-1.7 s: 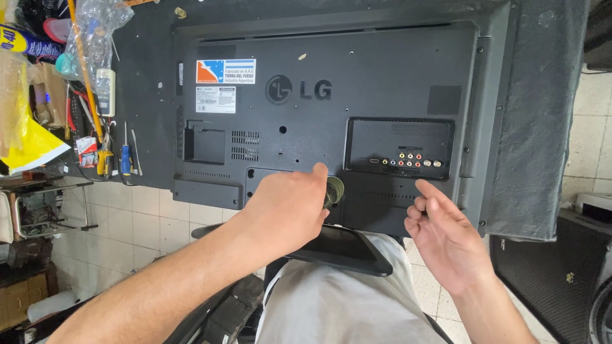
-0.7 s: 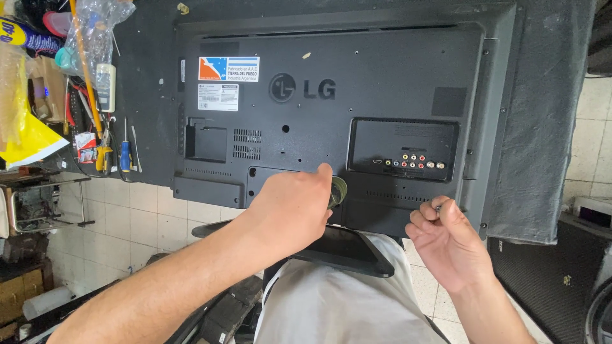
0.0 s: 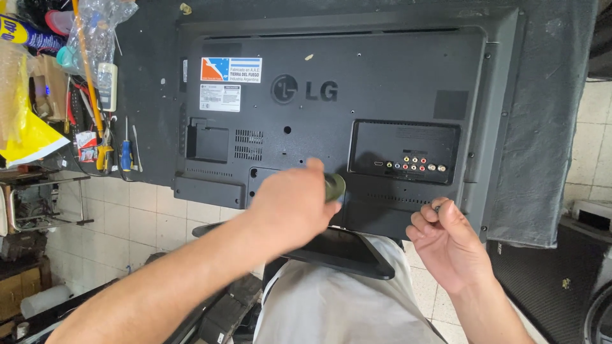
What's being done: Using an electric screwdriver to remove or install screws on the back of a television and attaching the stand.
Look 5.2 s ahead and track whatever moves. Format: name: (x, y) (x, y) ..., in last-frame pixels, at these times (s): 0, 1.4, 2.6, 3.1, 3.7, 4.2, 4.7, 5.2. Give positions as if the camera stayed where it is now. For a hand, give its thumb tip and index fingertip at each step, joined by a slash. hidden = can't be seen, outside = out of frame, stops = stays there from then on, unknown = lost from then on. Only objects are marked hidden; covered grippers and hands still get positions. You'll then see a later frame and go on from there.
green electric screwdriver: (332, 187) (279, 256) (208, 234) (220, 219) (238, 206) stops
small dark screw: (437, 209) (360, 208) hidden hidden hidden hidden hidden hidden
small dark screw: hidden hidden (407, 207) (411, 198) (417, 188) (427, 191) (433, 188) (427, 187)
left hand: (334, 203)/(312, 190) (283, 276)/(287, 237) (212, 254)/(211, 222) (218, 238)/(218, 219) (233, 226)/(222, 220) (233, 221)/(224, 214) (232, 219)/(225, 211) (231, 219)/(227, 207)
right hand: (449, 204)/(439, 208) (368, 202)/(360, 209) (407, 194)/(396, 181) (444, 174)/(431, 175) (421, 182)/(410, 173) (433, 185)/(424, 171) (441, 187)/(436, 182) (435, 187)/(428, 178)

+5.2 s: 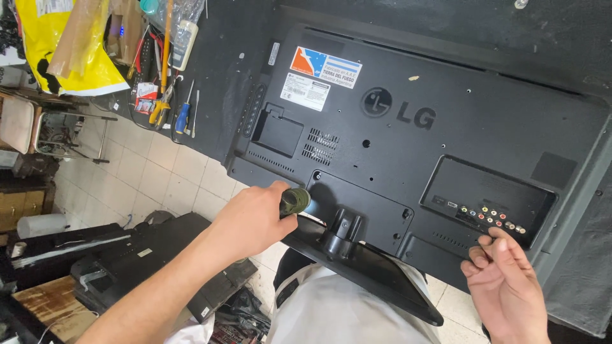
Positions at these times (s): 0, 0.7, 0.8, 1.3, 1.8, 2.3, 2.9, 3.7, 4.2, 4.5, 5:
green electric screwdriver: (294, 202) (295, 202) (295, 202) (278, 215) (290, 221) (289, 263) (331, 274) (364, 265) (363, 267) (373, 268) (382, 263)
small dark screw: (491, 241) (490, 240) (490, 240) (488, 239) (484, 238) (452, 242) (410, 248) (415, 232) hidden hidden hidden
left hand: (287, 217)/(282, 203) (290, 218)/(282, 205) (290, 218)/(283, 206) (287, 201)/(288, 203) (297, 203)/(293, 218) (277, 269)/(286, 236) (324, 277)/(334, 253) (360, 292)/(364, 242) (352, 286)/(365, 246) (354, 287)/(371, 247) (360, 280)/(376, 244)
right hand: (500, 244)/(494, 232) (499, 241)/(491, 230) (498, 242)/(491, 231) (497, 241)/(489, 231) (494, 237)/(484, 230) (448, 245)/(427, 235) (419, 251)/(403, 241) (425, 232)/(407, 223) (503, 250)/(465, 257) (546, 254)/(506, 251) (529, 255)/(491, 253)

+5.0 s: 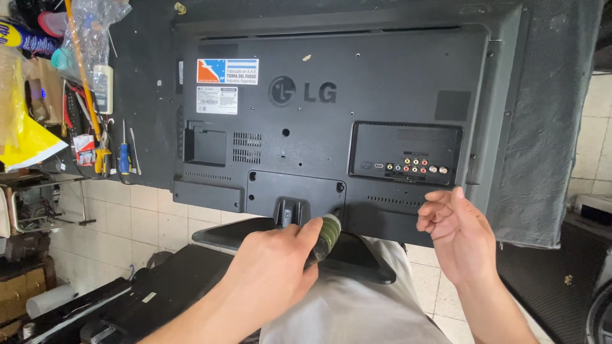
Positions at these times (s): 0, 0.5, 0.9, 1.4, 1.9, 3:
green electric screwdriver: (325, 239) (335, 233) (339, 228) (342, 226) (344, 224) (324, 221)
left hand: (308, 261)/(315, 222) (318, 257)/(321, 224) (323, 251)/(322, 223) (330, 248)/(326, 228) (328, 248)/(327, 231) (338, 229)/(320, 216)
right hand: (460, 190)/(428, 199) (388, 215)/(383, 201) (347, 220)/(337, 204) (353, 218)/(340, 204) (358, 214)/(348, 211) (353, 213)/(349, 205)

